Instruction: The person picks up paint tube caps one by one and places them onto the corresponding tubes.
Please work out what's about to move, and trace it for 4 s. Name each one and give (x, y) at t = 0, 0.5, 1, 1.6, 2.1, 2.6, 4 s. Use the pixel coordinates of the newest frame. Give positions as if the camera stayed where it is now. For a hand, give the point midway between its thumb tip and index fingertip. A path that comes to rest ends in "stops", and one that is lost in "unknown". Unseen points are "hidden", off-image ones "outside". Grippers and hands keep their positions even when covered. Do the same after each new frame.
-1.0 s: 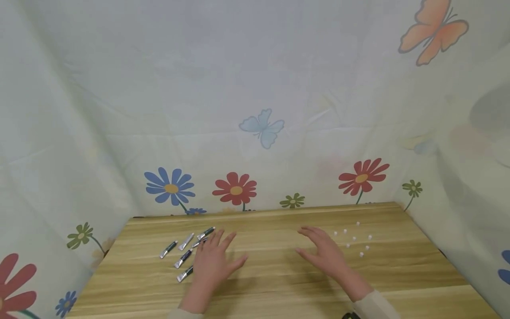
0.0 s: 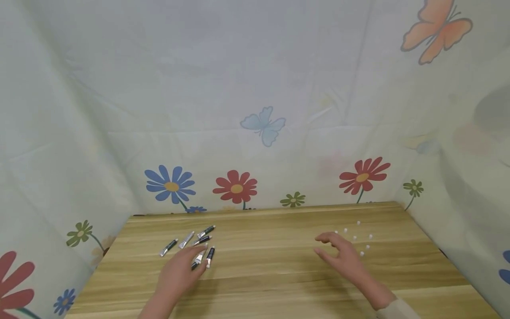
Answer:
left hand: (204, 252) (192, 258) (188, 262) (185, 264) (184, 265) stops
right hand: (308, 241) (318, 243) (329, 245) (342, 248) (350, 249) stops

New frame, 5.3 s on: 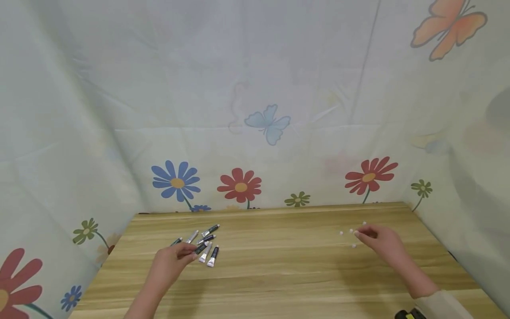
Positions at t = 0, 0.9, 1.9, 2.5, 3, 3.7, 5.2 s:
dark green paint tube: (199, 249) (231, 241) (260, 237) (267, 236) stops
small white cap: (355, 232) (335, 223) (294, 227) (282, 229) stops
left hand: (194, 251) (226, 243) (254, 239) (261, 237) stops
right hand: (349, 230) (327, 223) (287, 226) (276, 229) (274, 230) stops

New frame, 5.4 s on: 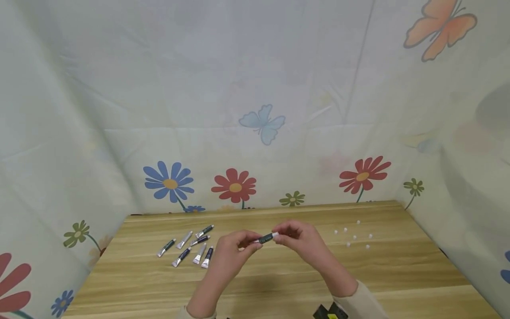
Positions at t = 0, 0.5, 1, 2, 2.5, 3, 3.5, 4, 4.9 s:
dark green paint tube: (265, 238) (266, 240) (265, 238) (258, 234) (273, 222) (286, 221) (292, 223) stops
small white cap: (275, 235) (274, 234) (271, 231) (259, 223) (271, 213) (285, 211) (290, 214) (289, 217) (288, 218)
left hand: (257, 239) (259, 242) (259, 243) (255, 238) (269, 226) (282, 225) (288, 228) stops
right hand: (268, 232) (267, 232) (266, 230) (312, 238) (331, 245) (341, 247) (344, 245) stops

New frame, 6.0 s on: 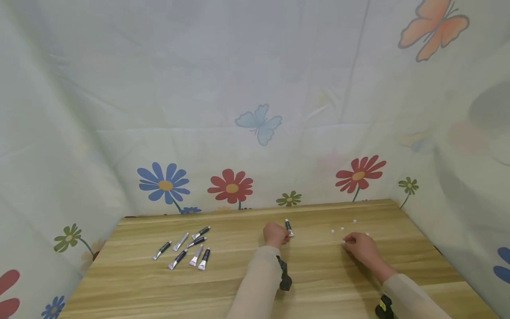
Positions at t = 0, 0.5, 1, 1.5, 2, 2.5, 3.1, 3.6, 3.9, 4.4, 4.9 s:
dark blue paint tube: (178, 259) (178, 259) (178, 259) (178, 259) (178, 259) (181, 256) (181, 258) (195, 241) (213, 242) (235, 251) (244, 256)
small white cap: (343, 242) (335, 230) (324, 227) (319, 232) (312, 231) (300, 230) (292, 229) (281, 231) (274, 235) (266, 243) (258, 249)
left hand: (283, 231) (276, 227) (268, 227) (228, 239) (181, 247) (175, 257) (175, 258) (189, 243) (208, 244) (230, 252) (238, 257)
right hand: (337, 240) (327, 227) (317, 225) (312, 230) (305, 230) (293, 228) (285, 228) (275, 231) (268, 236) (260, 242) (254, 248)

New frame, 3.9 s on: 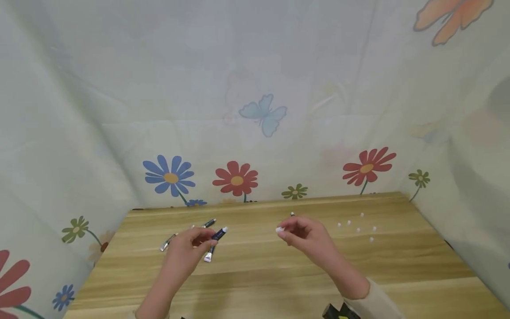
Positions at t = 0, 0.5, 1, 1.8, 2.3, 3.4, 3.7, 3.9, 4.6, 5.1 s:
dark blue paint tube: (218, 236) (240, 245) (249, 250) (253, 250) (253, 248) (256, 248) (256, 247) (257, 247) (258, 248) (261, 249)
small white cap: (280, 229) (271, 237) (263, 243) (265, 245) (264, 241) (267, 242) (267, 241) (267, 241) (268, 243) (270, 245)
left hand: (213, 237) (235, 245) (244, 251) (249, 250) (248, 248) (251, 248) (250, 247) (250, 247) (252, 248) (254, 249)
right hand: (274, 230) (265, 236) (259, 242) (259, 243) (259, 239) (262, 244) (261, 239) (262, 242) (265, 240) (265, 245)

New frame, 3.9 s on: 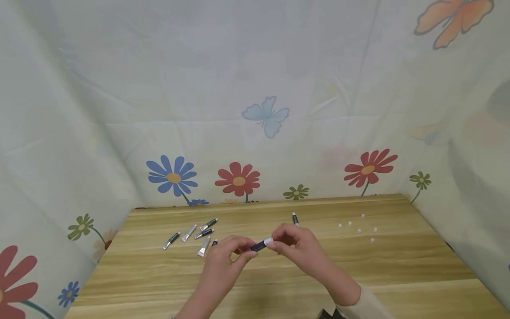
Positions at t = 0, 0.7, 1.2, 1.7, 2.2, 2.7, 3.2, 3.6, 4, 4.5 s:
dark blue paint tube: (258, 246) (260, 247) (262, 249) (262, 249) (263, 250) (262, 254) (259, 240) (263, 229) (268, 223) (273, 220)
small white cap: (269, 241) (270, 242) (271, 245) (271, 245) (271, 244) (267, 246) (260, 230) (263, 219) (267, 213) (272, 210)
left hand: (252, 246) (254, 247) (255, 249) (256, 249) (258, 252) (258, 258) (255, 242) (260, 230) (264, 223) (268, 221)
right hand: (264, 242) (266, 239) (267, 244) (266, 244) (265, 241) (280, 244) (307, 247) (325, 247) (344, 241) (360, 239)

